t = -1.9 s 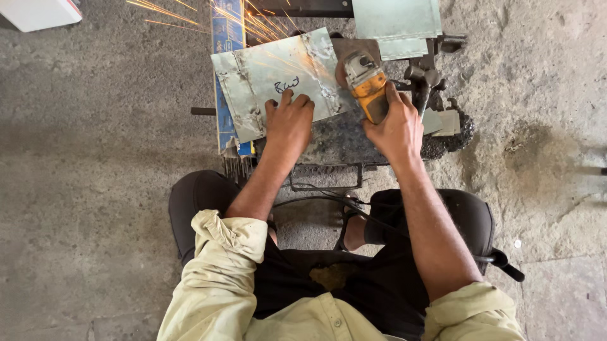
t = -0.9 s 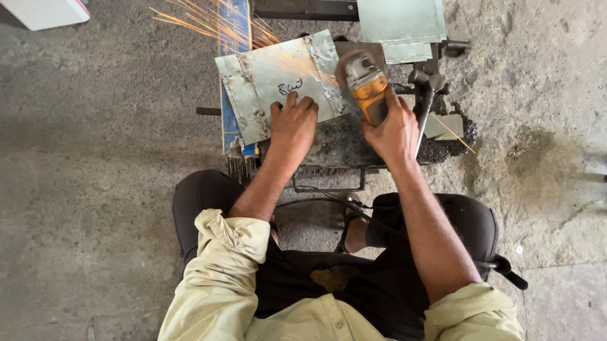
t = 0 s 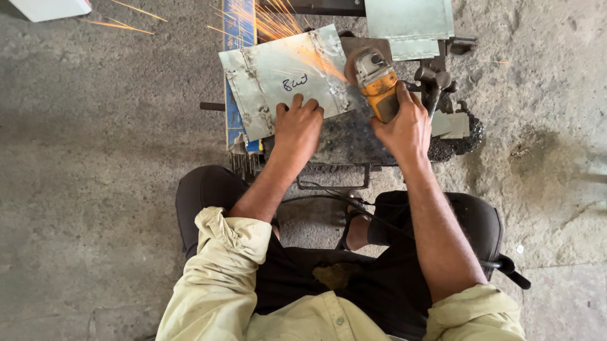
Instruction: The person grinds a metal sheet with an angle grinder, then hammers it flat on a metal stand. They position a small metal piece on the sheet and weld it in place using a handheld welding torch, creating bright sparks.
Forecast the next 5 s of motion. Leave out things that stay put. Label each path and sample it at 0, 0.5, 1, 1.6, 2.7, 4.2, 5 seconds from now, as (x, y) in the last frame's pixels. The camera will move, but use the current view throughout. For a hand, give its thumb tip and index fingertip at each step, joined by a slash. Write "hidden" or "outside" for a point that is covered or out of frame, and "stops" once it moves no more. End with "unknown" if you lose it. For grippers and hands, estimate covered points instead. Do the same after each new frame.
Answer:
orange and black angle grinder: (379, 90) (377, 91) (392, 87) (372, 109) (372, 113) (389, 77) (433, 92)
welded metal sheet with black writing on one side: (287, 81) (286, 83) (287, 83) (287, 82) (283, 80) (287, 76) (281, 71)
left hand: (305, 132)/(312, 120) (307, 133)/(312, 121) (305, 132)/(311, 125) (309, 134)/(313, 132) (310, 133)/(311, 132) (308, 139)/(311, 128) (236, 81)/(208, 78)
right hand: (376, 121)/(404, 82) (375, 124)/(402, 84) (383, 116)/(414, 80) (372, 141)/(394, 98) (368, 144)/(390, 101) (380, 109)/(403, 76) (442, 76)/(433, 74)

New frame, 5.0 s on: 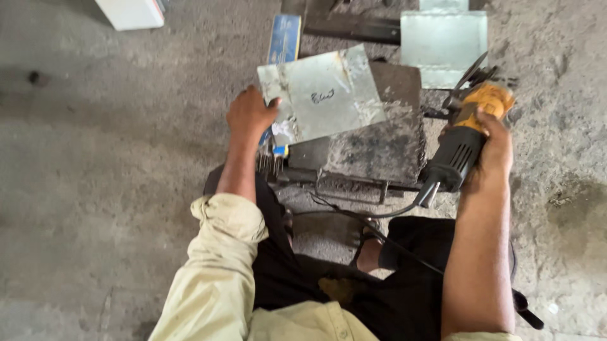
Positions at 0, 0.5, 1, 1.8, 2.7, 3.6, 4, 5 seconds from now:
orange and black angle grinder: (472, 123) (482, 118) (490, 130) (484, 124) (429, 118) (422, 118) (429, 122) (433, 126)
welded metal sheet with black writing on one side: (322, 95) (323, 94) (327, 99) (352, 58) (346, 126) stops
left hand: (280, 102)/(255, 97) (290, 104)/(255, 88) (330, 93)/(321, 66) (358, 48)/(355, 43) (359, 148)/(354, 131) (358, 149)/(355, 130) stops
right hand: (482, 108)/(473, 106) (484, 107)/(475, 108) (493, 121)/(481, 123) (487, 115)/(476, 114) (412, 147)/(452, 118) (407, 145)/(436, 118) (416, 148)/(449, 120) (418, 150)/(448, 126)

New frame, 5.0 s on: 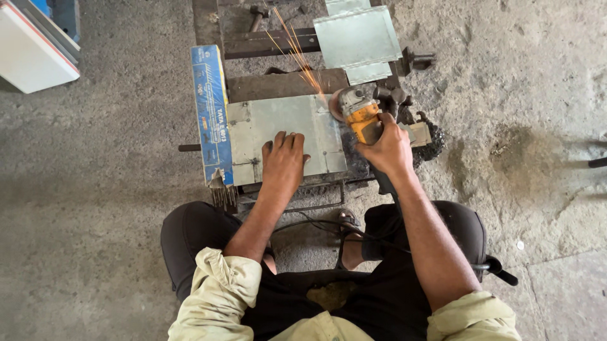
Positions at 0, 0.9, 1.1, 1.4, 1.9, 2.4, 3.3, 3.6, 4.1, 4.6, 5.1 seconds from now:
orange and black angle grinder: (365, 121) (341, 109) (351, 133) (358, 154) (356, 152) (373, 153) (360, 161) (317, 155) (288, 147) (278, 150) (278, 145)
left hand: (307, 159)/(299, 140) (310, 164)/(300, 141) (312, 174)/(297, 146) (311, 170)/(282, 132) (313, 170)/(282, 129) (315, 169)/(284, 130) (205, 116)/(189, 114) (192, 123)/(177, 119) (183, 117)/(164, 114) stops
right hand: (358, 146)/(378, 118) (337, 136)/(358, 106) (345, 156)/(370, 121) (355, 176)/(378, 144) (351, 174)/(375, 138) (369, 172)/(394, 138) (356, 183)/(376, 147) (317, 178)/(331, 141) (294, 171)/(300, 137) (284, 172)/(287, 135) (282, 168)/(288, 136)

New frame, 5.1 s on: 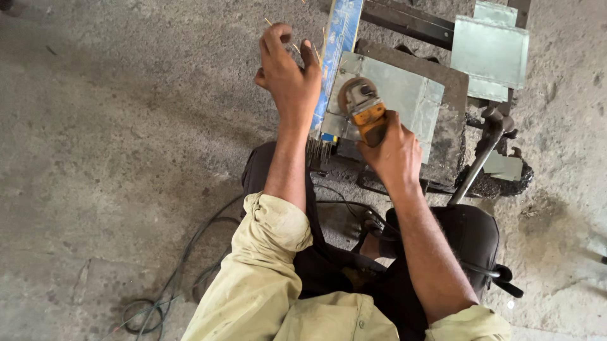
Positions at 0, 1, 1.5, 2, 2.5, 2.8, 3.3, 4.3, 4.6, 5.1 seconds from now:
orange and black angle grinder: (371, 120) (376, 142) (390, 77) (380, 66) (379, 69) (377, 68) (367, 73) (373, 69) (361, 84) (413, 130)
left hand: (308, 43)/(290, 31) (310, 46)/(292, 32) (310, 48)/(292, 33) (313, 47)/(294, 31) (315, 49)/(295, 32) (317, 50)/(296, 32) (315, 54)/(298, 35) (318, 55)/(298, 36) (316, 56)/(299, 38) (321, 56)/(303, 39)
right hand: (362, 144)/(386, 117) (366, 166)/(391, 137) (378, 103)/(405, 76) (371, 97)/(394, 72) (371, 95)/(393, 72) (370, 98)/(389, 73) (361, 100)/(383, 69) (366, 99)/(387, 73) (359, 105)/(376, 80) (402, 149)/(422, 129)

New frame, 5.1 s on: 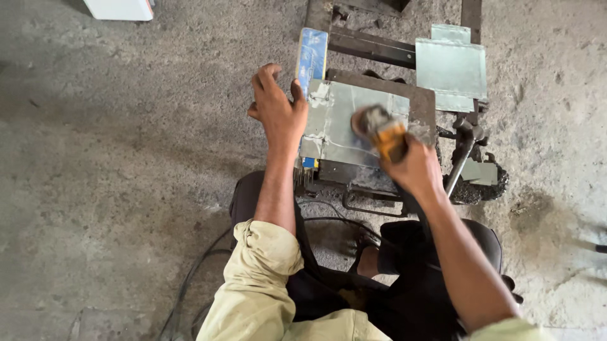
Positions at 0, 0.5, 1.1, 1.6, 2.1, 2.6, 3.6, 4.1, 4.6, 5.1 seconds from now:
orange and black angle grinder: (389, 140) (438, 154) (386, 148) (366, 139) (139, 75) (132, 251) (167, 205) (171, 189) hidden hidden
left hand: (295, 83)/(277, 69) (374, 181)/(365, 173) (380, 190)/(370, 184) (366, 190)/(348, 151) (179, 103)/(121, 93) (158, 254)/(132, 267) (185, 222)/(158, 218) (187, 195)/(178, 197) (219, 159)/(210, 152) (335, 156)/(336, 132)
right hand: (381, 159)/(397, 139) (421, 168)/(446, 158) (377, 162)/(397, 143) (361, 168)/(370, 141) (381, 159)/(385, 138) (423, 150)/(427, 141) (451, 167)/(460, 159) (378, 160)/(389, 135) (331, 227)/(323, 210) (333, 225)/(333, 205)

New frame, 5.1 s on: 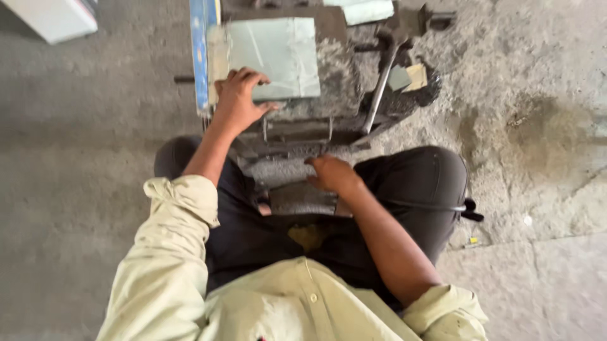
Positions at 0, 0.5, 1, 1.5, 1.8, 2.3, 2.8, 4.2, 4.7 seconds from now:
welded metal sheet with black writing on one side: (265, 60) (262, 69) (273, 74) (302, 109) (308, 119) (439, 39) (522, 26) stops
left hand: (276, 110)/(266, 87) (279, 104)/(273, 105) (290, 108)/(288, 110) (339, 141)/(339, 130) (275, 101)/(273, 95) (220, 89)/(218, 83) (359, 71)/(357, 53) (351, 32)/(338, 24) (310, 36)/(294, 36)
right hand: (310, 180)/(307, 162) (320, 190)/(318, 177) (311, 194)/(311, 182) (322, 156)/(315, 147) (340, 131)/(336, 147) (463, 97)/(452, 88) (399, 122)/(396, 112) (363, 142)/(363, 133) (376, 152)/(377, 147)

